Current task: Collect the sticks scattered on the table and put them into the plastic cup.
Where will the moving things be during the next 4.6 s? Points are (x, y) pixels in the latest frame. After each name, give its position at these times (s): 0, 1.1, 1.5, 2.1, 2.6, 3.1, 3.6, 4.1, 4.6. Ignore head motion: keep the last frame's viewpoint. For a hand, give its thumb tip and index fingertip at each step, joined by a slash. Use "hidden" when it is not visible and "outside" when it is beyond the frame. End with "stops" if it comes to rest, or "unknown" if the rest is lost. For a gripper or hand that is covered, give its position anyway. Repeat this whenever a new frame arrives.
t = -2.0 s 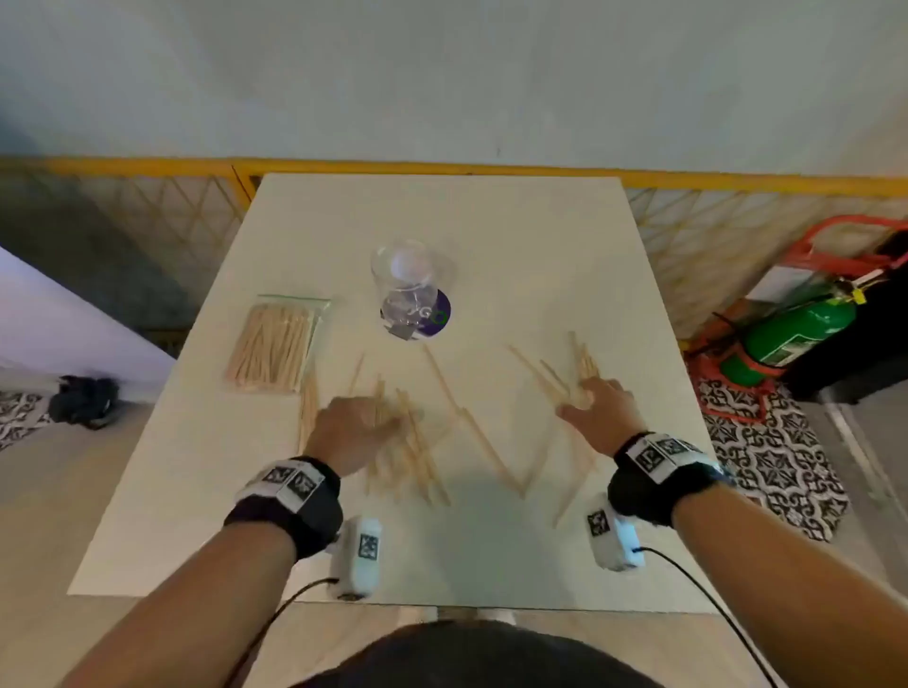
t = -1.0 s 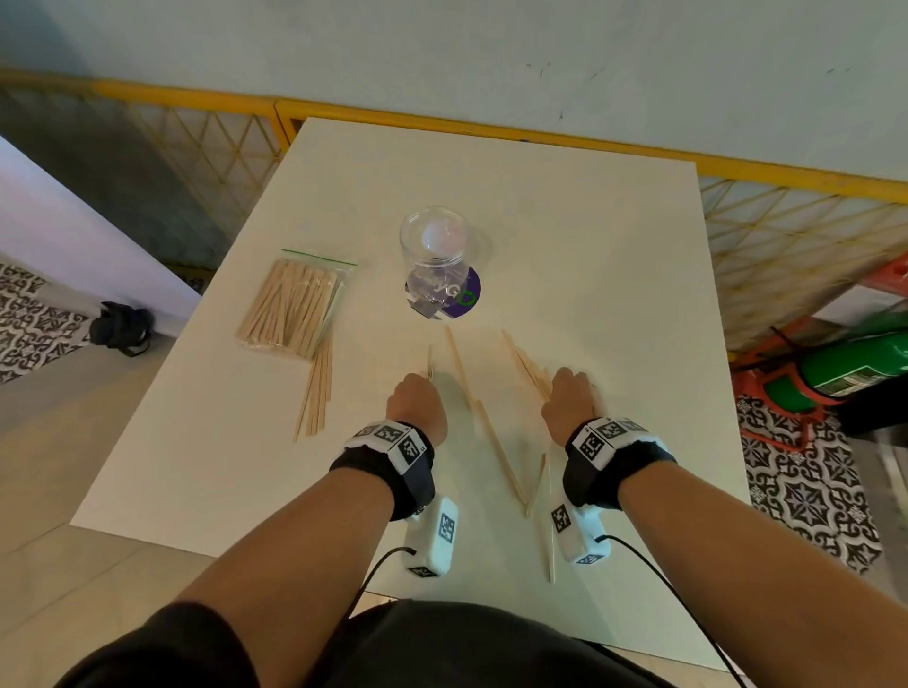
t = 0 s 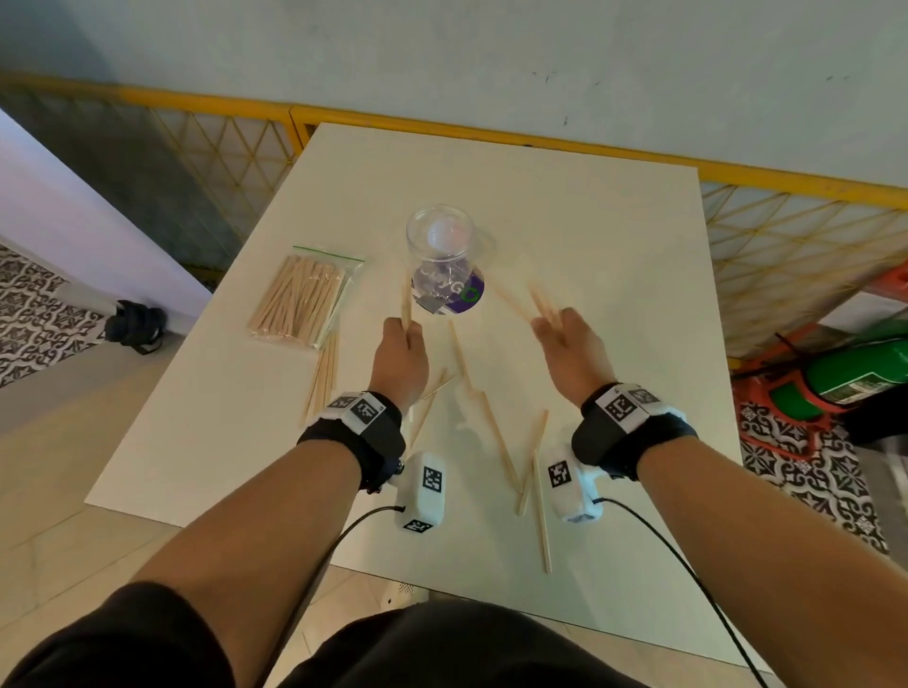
bunch of wooden sticks: (407, 319) (394, 360) (297, 351) (325, 346) (340, 354) (339, 356) (347, 305) (388, 110) (430, 179)
bunch of wooden sticks: (542, 312) (528, 427) (479, 351) (449, 347) (447, 356) (467, 348) (469, 283) (488, 93) (470, 179)
left hand: (414, 326)/(416, 337) (399, 369)/(398, 371) (302, 354)/(300, 359) (318, 365)/(312, 372) (337, 370)/(328, 382) (339, 356)/(337, 368) (355, 297)/(365, 303) (395, 111)/(400, 100) (435, 177)/(439, 190)
right hand: (540, 318)/(550, 336) (517, 451)/(531, 456) (475, 377)/(485, 375) (453, 365)/(469, 366) (465, 385)/(471, 382) (475, 372)/(485, 375) (451, 266)/(454, 291) (481, 75)/(463, 100) (454, 185)/(453, 196)

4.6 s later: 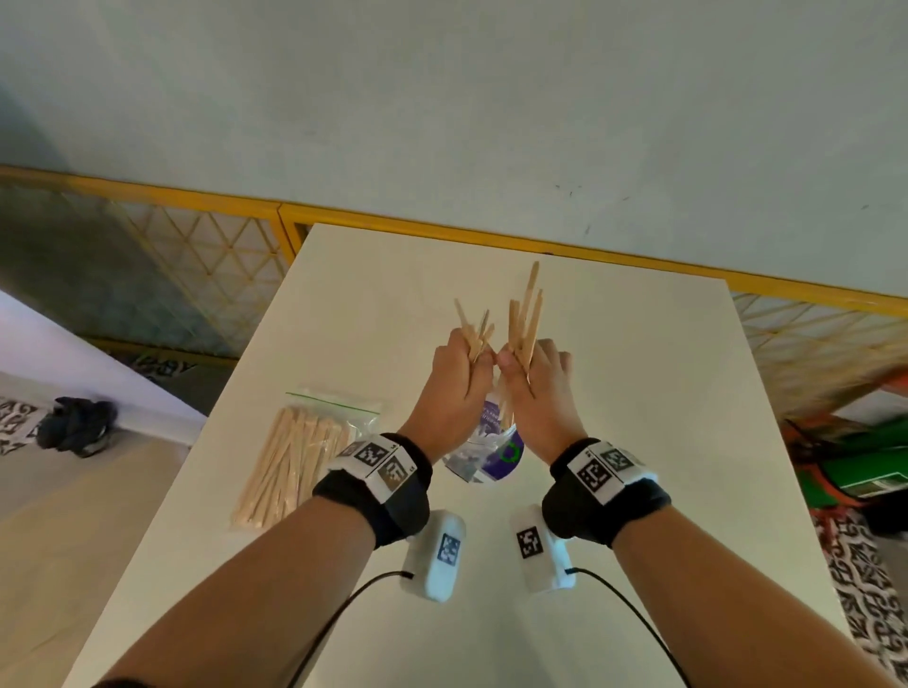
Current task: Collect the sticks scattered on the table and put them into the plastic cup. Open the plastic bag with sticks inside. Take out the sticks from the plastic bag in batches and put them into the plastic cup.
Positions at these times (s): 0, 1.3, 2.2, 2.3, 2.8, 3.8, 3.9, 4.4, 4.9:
clear zip plastic bag: (302, 458) (302, 458) (329, 553) (332, 570) (400, 565) (440, 525) (429, 519) (379, 525) (384, 530)
left hand: (484, 345)/(485, 356) (395, 371)/(393, 345) (301, 531)/(301, 552) (314, 528)/(309, 570) (362, 573)/(379, 596) (448, 589)/(445, 549) (441, 576)/(432, 526) (393, 586)/(379, 515) (397, 602)/(383, 528)
right hand: (504, 351)/(498, 355) (451, 349)/(449, 341) (327, 527)/(334, 522) (333, 551)/(332, 549) (376, 604)/(374, 618) (472, 492)/(467, 491) (447, 509)/(435, 519) (373, 551)/(362, 507) (361, 555)/(379, 533)

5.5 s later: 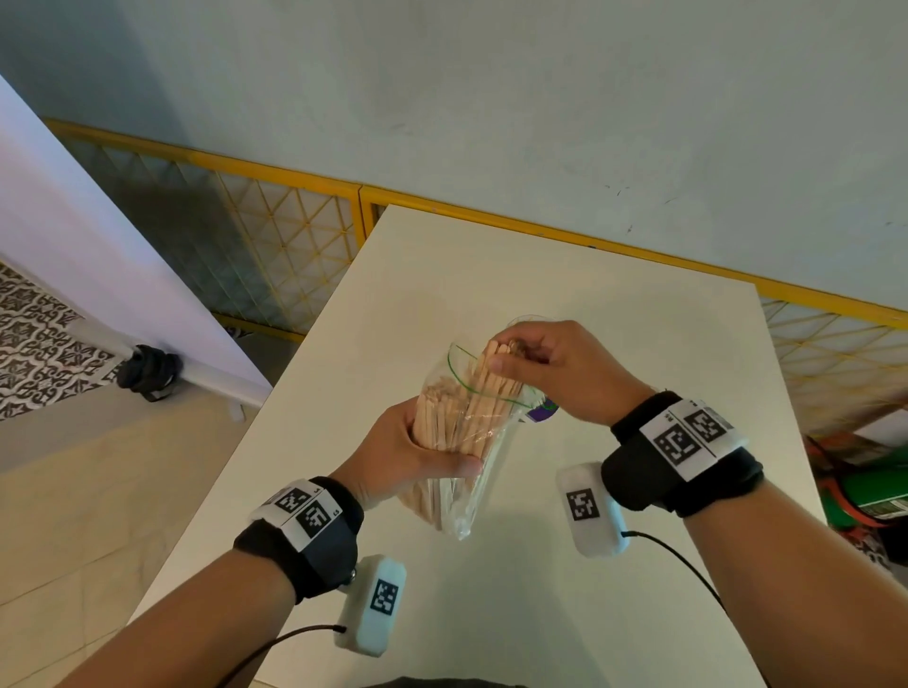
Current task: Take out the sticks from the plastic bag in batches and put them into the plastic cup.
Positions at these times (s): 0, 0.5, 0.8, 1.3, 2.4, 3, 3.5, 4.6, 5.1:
clear zip plastic bag: (458, 440) (460, 449) (464, 444) (475, 425) (438, 409) (432, 409) (452, 415) (448, 427) (451, 425)
bundle of wooden sticks: (490, 393) (496, 382) (506, 376) (551, 319) (550, 323) (532, 346) hidden hidden hidden
left hand: (473, 468)/(469, 429) (478, 465)/(473, 430) (485, 460)/(484, 423) (484, 445)/(485, 412) (449, 421)/(445, 398) (444, 420)/(439, 397) (464, 426)/(459, 402) (479, 431)/(473, 380) (479, 424)/(467, 382)
right hand: (489, 357)/(482, 353) (466, 364)/(482, 362) (488, 347)/(492, 367) (554, 262)/(551, 287) (545, 285)/(564, 305) (515, 322)/(529, 312) (513, 310)/(507, 307) (441, 382)/(446, 368) (448, 371)/(470, 380)

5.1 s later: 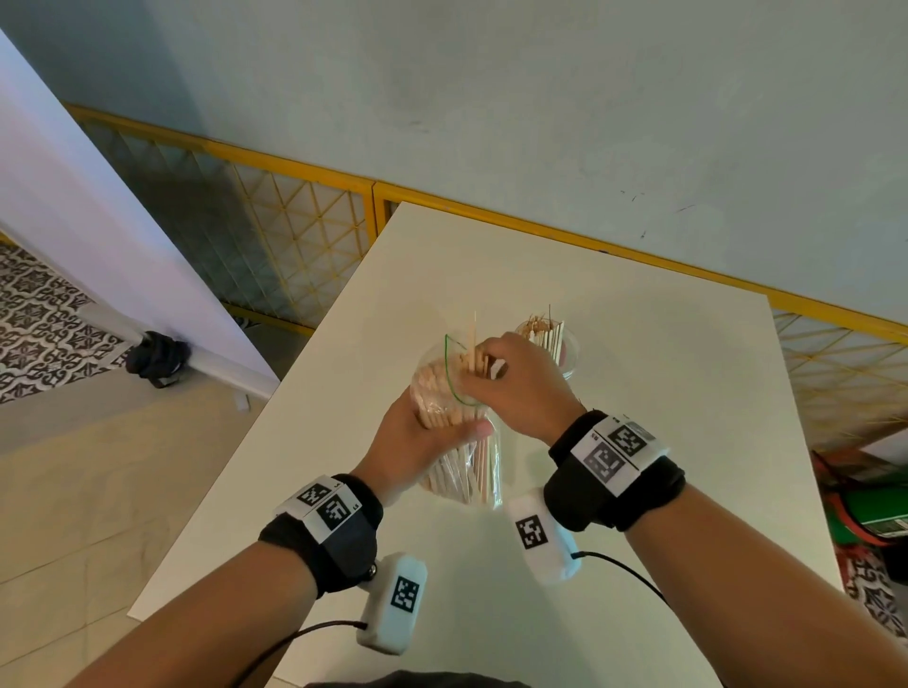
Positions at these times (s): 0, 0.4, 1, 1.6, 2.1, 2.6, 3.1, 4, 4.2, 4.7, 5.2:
clear zip plastic bag: (458, 426) (468, 427) (477, 415) (485, 420) (482, 413) (482, 420) (489, 405) (489, 395) (488, 394) (486, 391) (490, 407)
thick bundle of wooden sticks: (480, 390) (488, 391) (504, 379) (511, 362) (521, 349) (521, 338) (545, 315) (557, 300) (561, 300) (570, 290) (554, 308)
left hand: (486, 426)/(476, 384) (496, 423)/(492, 378) (499, 418)/(494, 383) (505, 415)/(504, 391) (505, 415)/(499, 379) (503, 409)/(503, 375) (512, 408)/(504, 369) (503, 405)/(498, 369) (503, 405)/(497, 370) (497, 400)/(492, 371) (498, 413)/(499, 379)
right hand: (458, 372)/(480, 382) (465, 372)/(476, 380) (495, 351)/(494, 345) (491, 328)/(494, 336) (506, 312)/(495, 332) (490, 343)/(493, 350) (506, 316)/(510, 324) (519, 293)/(520, 301) (525, 290)/(523, 295) (535, 276)/(529, 282) (525, 292)/(515, 309)

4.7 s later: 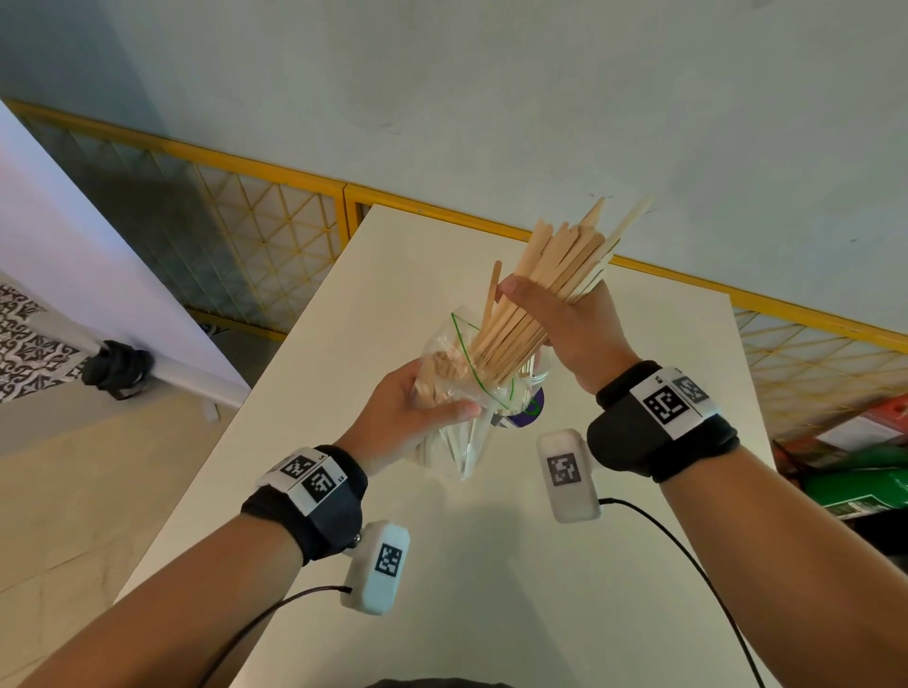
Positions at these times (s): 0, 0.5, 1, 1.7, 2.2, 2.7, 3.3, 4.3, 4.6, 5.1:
clear zip plastic bag: (461, 397) (465, 413) (463, 407) (458, 403) (433, 400) (432, 397) (439, 397) (441, 396) (441, 394) (435, 400)
thick bundle of wooden sticks: (542, 295) (526, 313) (520, 308) (588, 251) (558, 293) (534, 325) (542, 333) (522, 346) hidden hidden
left hand: (473, 405)/(467, 376) (474, 418)/(475, 385) (478, 404)/(480, 387) (469, 405)/(463, 392) (439, 397)/(438, 382) (440, 396)/(440, 382) (448, 398)/(449, 381) (453, 396)/(451, 379) (450, 390)/(450, 373) (445, 381)/(447, 378)
right hand: (507, 282)/(501, 288) (498, 298)/(488, 315) (479, 298)/(477, 312) (571, 215)/(567, 229) (540, 272)/(542, 276) (514, 320)/(523, 327) (520, 332)/(537, 350) (509, 322)/(527, 317) (491, 330)/(483, 330) (467, 351)/(457, 371)

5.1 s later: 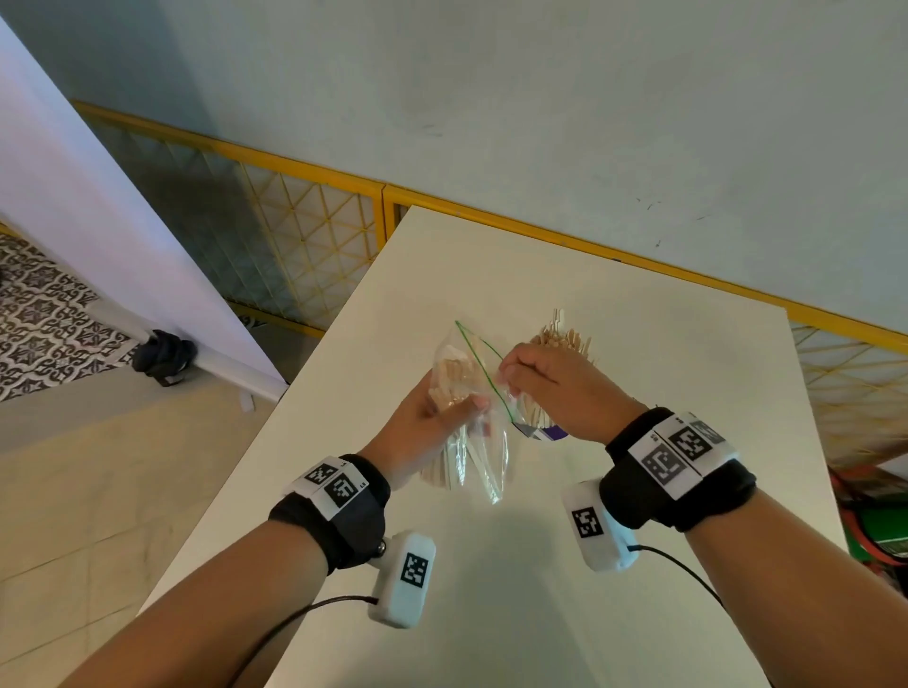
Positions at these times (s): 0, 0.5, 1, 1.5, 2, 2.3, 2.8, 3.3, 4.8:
clear zip plastic bag: (471, 411) (481, 435) (484, 433) (491, 451) (494, 436) (488, 436) (454, 414) stops
bundle of wooden sticks: hidden (486, 417) (505, 404) (513, 401) (535, 372) (564, 345) (584, 312) (572, 355) hidden
left hand: (483, 392)/(483, 388) (503, 460)/(523, 412) (525, 433)/(537, 394) (529, 420)/(543, 404) (527, 457)/(513, 405) (516, 451)/(503, 405) (479, 424)/(462, 393) (485, 422)/(467, 392) (487, 427)/(481, 391)
right hand: (507, 363)/(496, 383) (494, 401)/(508, 408) (507, 355)/(510, 371) (494, 349)/(515, 380) (531, 326)/(533, 351) (575, 293)/(574, 332) (576, 271)/(593, 297) (555, 331)/(582, 347) (494, 378)/(483, 388)

